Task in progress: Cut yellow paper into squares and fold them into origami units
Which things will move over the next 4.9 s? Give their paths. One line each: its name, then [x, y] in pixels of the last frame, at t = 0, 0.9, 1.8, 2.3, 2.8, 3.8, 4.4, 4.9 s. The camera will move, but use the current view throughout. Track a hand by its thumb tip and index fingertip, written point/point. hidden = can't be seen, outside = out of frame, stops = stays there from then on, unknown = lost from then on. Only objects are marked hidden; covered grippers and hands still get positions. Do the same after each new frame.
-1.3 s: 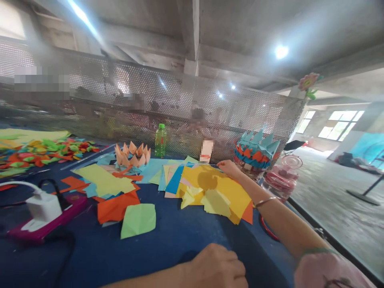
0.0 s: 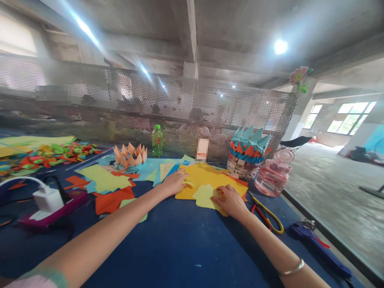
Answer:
pale yellow paper square: [206, 196] [207, 196] [191, 198] [192, 193] [191, 195] stops
small folded yellow origami pieces: [189, 183] [194, 176] [183, 178] stops
left hand: [185, 185]/[189, 177] [192, 181]/[194, 177] [191, 195]/[189, 199] [194, 197]/[195, 198] [196, 200]/[195, 193] [193, 199]/[194, 197] [194, 201]/[196, 199] [195, 208]/[193, 201]
right hand: [213, 197]/[216, 191] [217, 195]/[219, 193] [207, 192]/[207, 188] [200, 202]/[200, 202] [200, 197]/[203, 201] [200, 197]/[205, 205] [197, 200]/[198, 203] [197, 201]/[201, 208]

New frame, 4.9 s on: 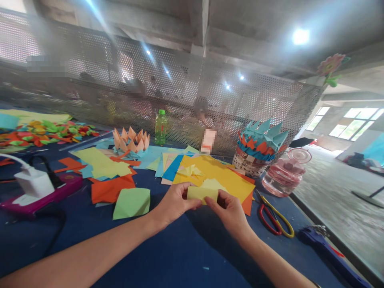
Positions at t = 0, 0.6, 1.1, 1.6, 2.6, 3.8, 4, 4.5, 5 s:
left hand: [204, 204]/[201, 196] [205, 204]/[201, 197] [204, 204]/[199, 192] [202, 200]/[197, 187] [203, 206]/[198, 194] [201, 197]/[198, 190] [204, 206]/[203, 203] [199, 200]/[199, 197] [196, 194]/[183, 198]
right hand: [206, 197]/[210, 205] [203, 202]/[205, 202] [203, 203]/[207, 201] [205, 200]/[210, 196] [202, 204]/[207, 191] [207, 200]/[212, 187] [205, 204]/[209, 190] [209, 198]/[213, 186] [210, 195]/[215, 185]

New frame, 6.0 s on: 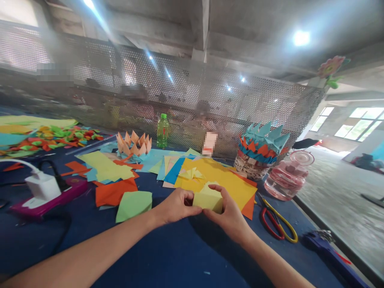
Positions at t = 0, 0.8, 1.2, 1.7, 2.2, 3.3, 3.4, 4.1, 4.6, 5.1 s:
pale yellow paper square: [207, 202] [202, 190] [202, 194] [206, 200] [208, 198] [204, 197] [203, 195] [204, 197] [207, 199] [212, 194]
left hand: [203, 212]/[198, 212] [195, 198]/[190, 199] [198, 204]/[193, 205] [200, 209]/[192, 210] [199, 205]/[190, 207] [197, 202]/[189, 204] [196, 200]/[189, 203] [197, 202]/[189, 204] [198, 205]/[189, 207] [196, 195]/[191, 198]
right hand: [205, 210]/[209, 188] [213, 199]/[218, 184] [206, 204]/[212, 185] [205, 210]/[209, 188] [208, 208]/[211, 187] [209, 205]/[214, 186] [210, 203]/[215, 184] [207, 206]/[214, 185] [207, 206]/[213, 185] [212, 200]/[218, 182]

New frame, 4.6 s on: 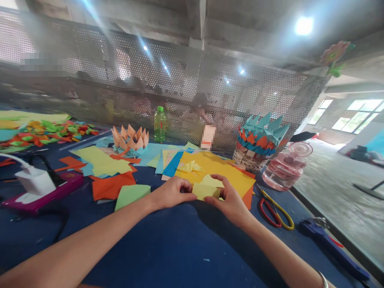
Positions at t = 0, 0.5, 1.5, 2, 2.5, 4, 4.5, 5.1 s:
pale yellow paper square: [205, 191] [211, 185] [207, 190] [207, 190] [204, 195] [199, 187] stops
left hand: [197, 197]/[188, 199] [194, 187]/[190, 190] [199, 186]/[196, 191] [197, 189]/[197, 189] [197, 201]/[201, 191] [197, 200]/[204, 188] [199, 206]/[209, 191] [205, 205]/[207, 193]
right hand: [205, 197]/[211, 178] [211, 191]/[216, 175] [208, 195]/[213, 177] [208, 196]/[212, 177] [206, 200]/[208, 180] [204, 200]/[202, 199] [203, 197]/[206, 201] [204, 198]/[208, 200]

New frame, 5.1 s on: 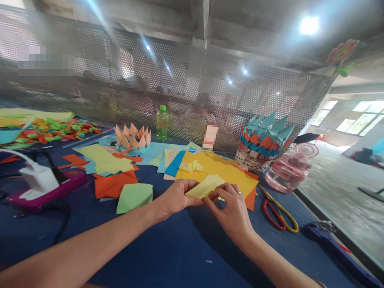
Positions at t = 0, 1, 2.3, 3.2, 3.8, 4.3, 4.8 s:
left hand: [207, 205]/[210, 193] [208, 204]/[207, 197] [204, 202]/[200, 197] [198, 197]/[200, 191] [197, 196]/[199, 190] [196, 195]/[199, 188] [197, 190]/[198, 182]
right hand: [206, 198]/[210, 201] [208, 199]/[216, 180] stops

